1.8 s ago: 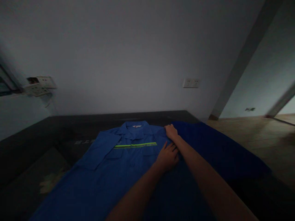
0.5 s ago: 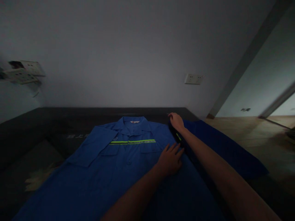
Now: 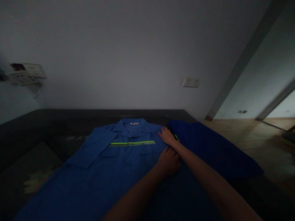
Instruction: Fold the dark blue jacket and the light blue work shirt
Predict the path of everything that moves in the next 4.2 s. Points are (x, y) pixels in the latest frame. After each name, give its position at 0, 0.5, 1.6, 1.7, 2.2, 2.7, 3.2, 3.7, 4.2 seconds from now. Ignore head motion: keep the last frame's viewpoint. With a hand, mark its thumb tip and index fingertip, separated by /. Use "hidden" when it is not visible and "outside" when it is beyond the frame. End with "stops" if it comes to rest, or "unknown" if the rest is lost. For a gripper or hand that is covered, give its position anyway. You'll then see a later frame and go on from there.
light blue work shirt: (127, 175) (127, 174) (127, 174) (127, 174) (130, 174) (128, 176) (130, 179) (125, 191) (129, 187)
left hand: (181, 161)/(182, 153) (180, 160)/(180, 146) (176, 156)/(178, 148) (176, 157)/(179, 148) (170, 151)/(169, 141) (173, 154)/(166, 142) (174, 154)/(166, 142) (168, 147)/(168, 139) (84, 137)/(84, 137)
right hand: (159, 133)/(161, 129) (166, 126)/(162, 125) (161, 128)/(161, 126) (161, 127)/(161, 125) (166, 130)/(164, 126) (162, 134)/(163, 131) (165, 131)/(163, 128) (180, 156)/(175, 147) (179, 213)/(171, 190)

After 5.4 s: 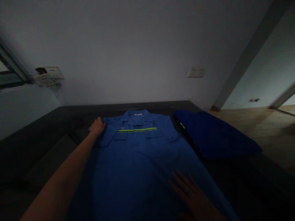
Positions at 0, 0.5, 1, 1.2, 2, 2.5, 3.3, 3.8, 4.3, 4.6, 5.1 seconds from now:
light blue work shirt: (137, 163) (139, 172) (139, 172) (139, 172) (139, 172) (139, 172) (141, 156) (140, 158) (149, 161) (154, 157) (166, 163)
left hand: (106, 123)/(101, 121) (113, 178)/(120, 169) outside outside outside outside/(60, 205) outside/(55, 220) outside outside/(114, 220) outside/(184, 209) outside
right hand: (179, 214)/(169, 183) outside/(227, 201) outside outside outside outside (90, 134)/(98, 126) (95, 133)/(99, 129) (112, 124)/(111, 119) (135, 114)/(133, 107) (167, 125)/(165, 118)

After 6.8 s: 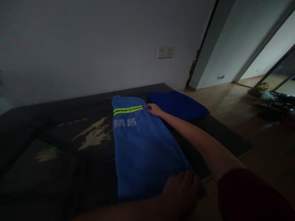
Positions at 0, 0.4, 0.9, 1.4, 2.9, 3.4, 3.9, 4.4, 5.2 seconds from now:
light blue work shirt: (143, 144) (142, 144) (142, 144) (142, 145) hidden (138, 164) (136, 145) (133, 140) (131, 143)
left hand: (198, 196)/(197, 187) (188, 210)/(188, 185) (131, 206)/(143, 188) (121, 201)/(121, 194) unknown
right hand: (149, 111)/(146, 108) (149, 112)/(145, 109) (171, 170)/(163, 156) (192, 180)/(188, 162) unknown

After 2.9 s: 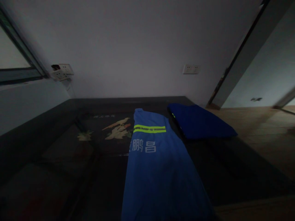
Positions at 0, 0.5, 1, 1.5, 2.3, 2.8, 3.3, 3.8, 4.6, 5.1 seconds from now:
light blue work shirt: hidden (157, 161) (153, 148) (150, 142) (149, 144) (149, 146) (150, 149) stops

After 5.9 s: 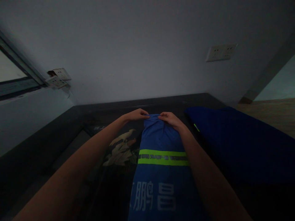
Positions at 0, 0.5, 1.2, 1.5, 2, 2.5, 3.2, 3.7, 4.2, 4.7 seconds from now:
light blue work shirt: (164, 192) (163, 192) (164, 192) (165, 191) (165, 189) (164, 192) (172, 212) stops
left hand: (150, 118)/(148, 121) (150, 118)/(147, 117) (145, 120)/(144, 118) (143, 122)/(143, 117) (145, 120)/(144, 118) (145, 120)/(147, 117) (157, 130)/(155, 122) stops
right hand: (157, 118)/(159, 118) (156, 117)/(158, 118) (153, 123)/(153, 123) (152, 122)/(151, 121) (151, 120)/(151, 121) (158, 116)/(157, 115) (184, 135)/(190, 136) (190, 142)/(189, 136) (196, 146)/(190, 141) (178, 163)/(180, 149)

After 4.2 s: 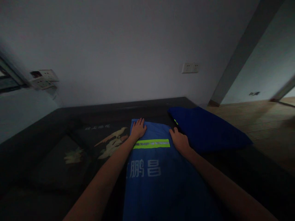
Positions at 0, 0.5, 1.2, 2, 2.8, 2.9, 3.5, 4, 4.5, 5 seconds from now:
light blue work shirt: (158, 184) (158, 184) (158, 186) (162, 187) (161, 182) (159, 179) (154, 164) (153, 162) (155, 164) (155, 164)
left hand: (146, 125)/(144, 119) (146, 126)/(144, 119) (146, 125)/(144, 119) (129, 127)/(128, 127) (133, 134)/(130, 134) (131, 132)/(129, 133) unknown
right hand: (174, 133)/(170, 131) (162, 146)/(163, 138) (180, 144)/(179, 145) (169, 131)/(173, 134) (169, 133)/(170, 133) (167, 131)/(167, 132) (159, 122)/(159, 119) (160, 119)/(161, 115) (153, 123)/(152, 119) (156, 122)/(157, 116)

